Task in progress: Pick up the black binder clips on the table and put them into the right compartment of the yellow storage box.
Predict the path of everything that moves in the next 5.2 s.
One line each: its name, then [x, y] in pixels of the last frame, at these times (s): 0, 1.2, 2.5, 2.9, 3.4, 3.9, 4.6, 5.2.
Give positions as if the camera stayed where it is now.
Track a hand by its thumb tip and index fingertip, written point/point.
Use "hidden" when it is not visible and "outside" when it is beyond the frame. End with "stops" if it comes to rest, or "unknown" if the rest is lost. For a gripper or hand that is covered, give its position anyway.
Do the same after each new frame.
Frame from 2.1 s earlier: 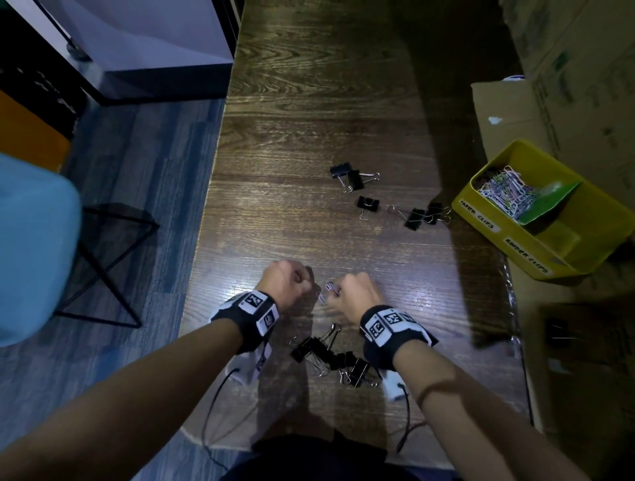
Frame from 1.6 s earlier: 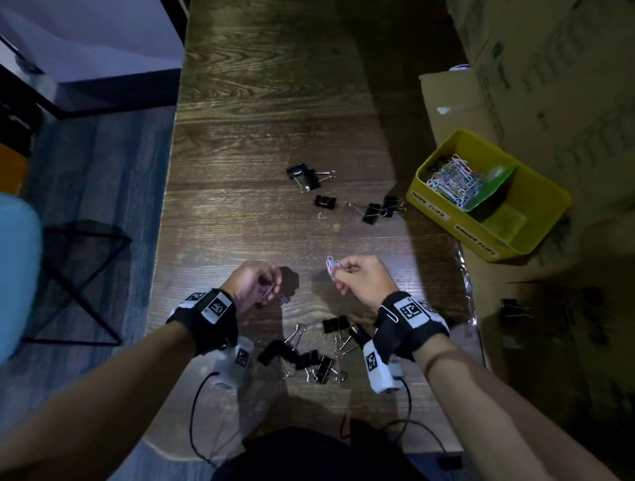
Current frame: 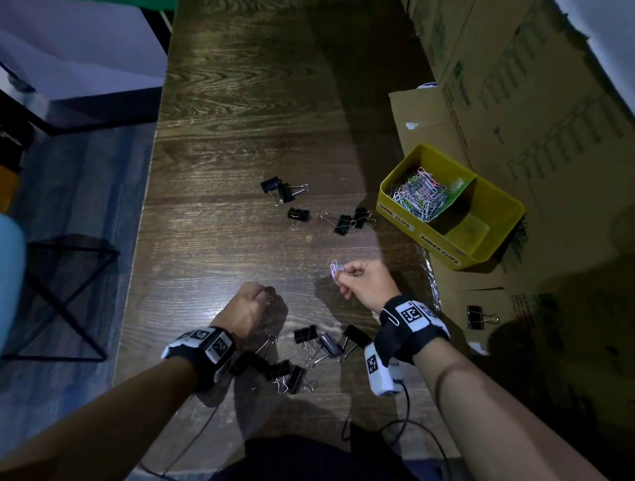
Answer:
bunch of colored paper clips: [336, 271] [431, 177] hidden hidden hidden hidden hidden hidden
bunch of black binder clips: [283, 192] [283, 192] [283, 192] [287, 192] [297, 226] [299, 266] [268, 262] [308, 244]
pair of black binder clips: [352, 220] [352, 220] [352, 220] [352, 220] [351, 230] [362, 253] [339, 273] [392, 240]
black binder clip: [279, 370] [279, 370] [340, 315] stops
black binder clip: [356, 336] [356, 336] [384, 303] hidden hidden hidden hidden [380, 292]
black binder clip: [296, 379] [296, 379] [361, 335] [374, 327] stops
left hand: [266, 302]/[267, 306] [425, 166]/[428, 165] [339, 323]/[348, 290] [310, 209]/[298, 172] [325, 246]/[321, 218] [316, 275]/[303, 273] [263, 236]/[279, 250] [303, 223]/[326, 237]
right hand: [334, 276]/[335, 281] [432, 183]/[426, 193] [343, 322]/[372, 292] [358, 258]/[367, 225] [338, 252]/[340, 231] [351, 256]/[351, 253] [321, 287]/[343, 273] [380, 231]/[394, 232]

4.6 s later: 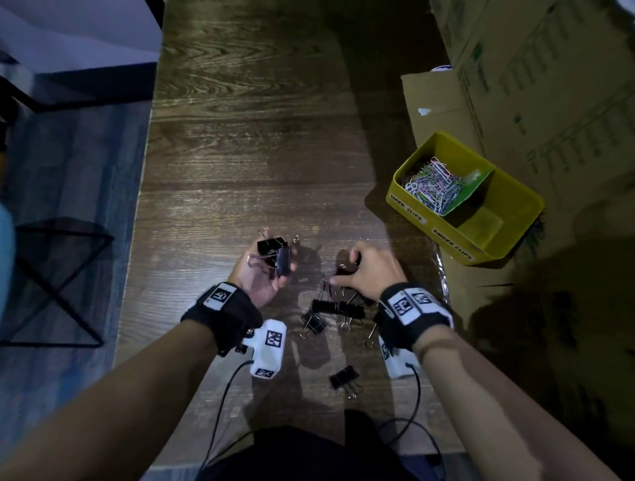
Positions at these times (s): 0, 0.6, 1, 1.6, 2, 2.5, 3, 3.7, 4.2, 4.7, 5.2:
yellow storage box: [464, 198] [464, 198] [464, 198] [464, 199] [425, 189] [313, 211] [297, 232] stops
bunch of black binder clips: [275, 254] [319, 236] [479, 196] [499, 212] [331, 242] stops
pair of black binder clips: [347, 267] [407, 233] [509, 212] hidden hidden hidden hidden hidden hidden hidden hidden
black binder clip: [323, 306] [323, 306] [323, 306] [323, 306] [323, 306] [326, 308] [314, 318] [299, 321] [306, 323] [312, 236] hidden
black binder clip: [314, 322] [314, 322] [314, 322] [314, 322] [314, 322] [320, 325] [309, 334] [293, 346] [294, 343] [299, 254] hidden
black binder clip: hidden [391, 288] [391, 288] [391, 288] [391, 288] [390, 291] [390, 294] [404, 310] [396, 282] [385, 242] hidden
black binder clip: [383, 323] [383, 323] [383, 323] [383, 323] [383, 323] [383, 323] [383, 323] [383, 323] [372, 324] [389, 278] hidden
left hand: [270, 227]/[286, 243] [312, 214]/[336, 230] [479, 179]/[486, 191] [500, 184]/[495, 200] [364, 229]/[363, 236] [335, 346]/[330, 292] [317, 343]/[325, 325] [308, 344]/[305, 325] [320, 304]/[324, 317] [328, 218]/[328, 222] [341, 191]/[343, 202]
right hand: [329, 282]/[352, 267] [394, 225]/[409, 227] [508, 197]/[508, 201] [526, 218]/[544, 196] [449, 235]/[463, 226] [358, 252]/[371, 231] [389, 318]/[380, 280] [403, 306]/[388, 296] [368, 335]/[384, 328] [370, 251]/[370, 266] [341, 224]/[331, 224]

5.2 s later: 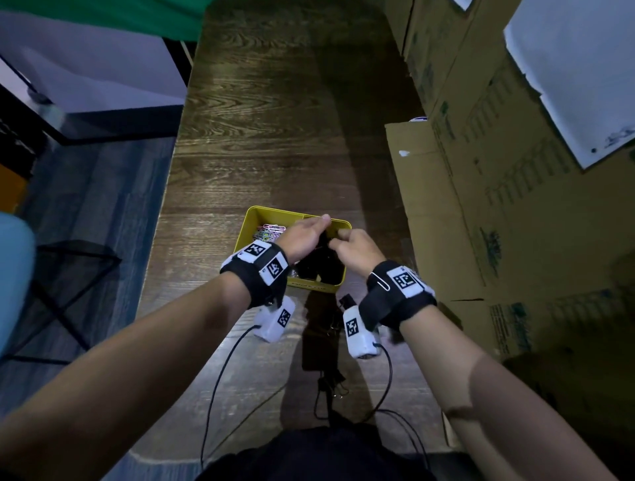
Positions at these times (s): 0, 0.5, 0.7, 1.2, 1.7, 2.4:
black binder clip: [331, 380] [331, 380] [339, 387] [311, 378] [277, 330] [290, 321]
black binder clip: [334, 321] [334, 321] [334, 321] [334, 321] [334, 321] [297, 334]
black binder clip: [347, 301] [349, 299] [350, 296] [336, 331] [345, 310] [359, 264]
left hand: [329, 215]/[332, 224] [347, 370]/[352, 353] [330, 409]/[358, 387] [301, 383]/[324, 368] [272, 345]/[279, 324] [306, 331]/[307, 323]
right hand: [328, 241]/[321, 242] [346, 314]/[355, 285] [333, 332]/[340, 298] [345, 338]/[328, 322] [339, 309]/[334, 319] [358, 241]/[347, 255]

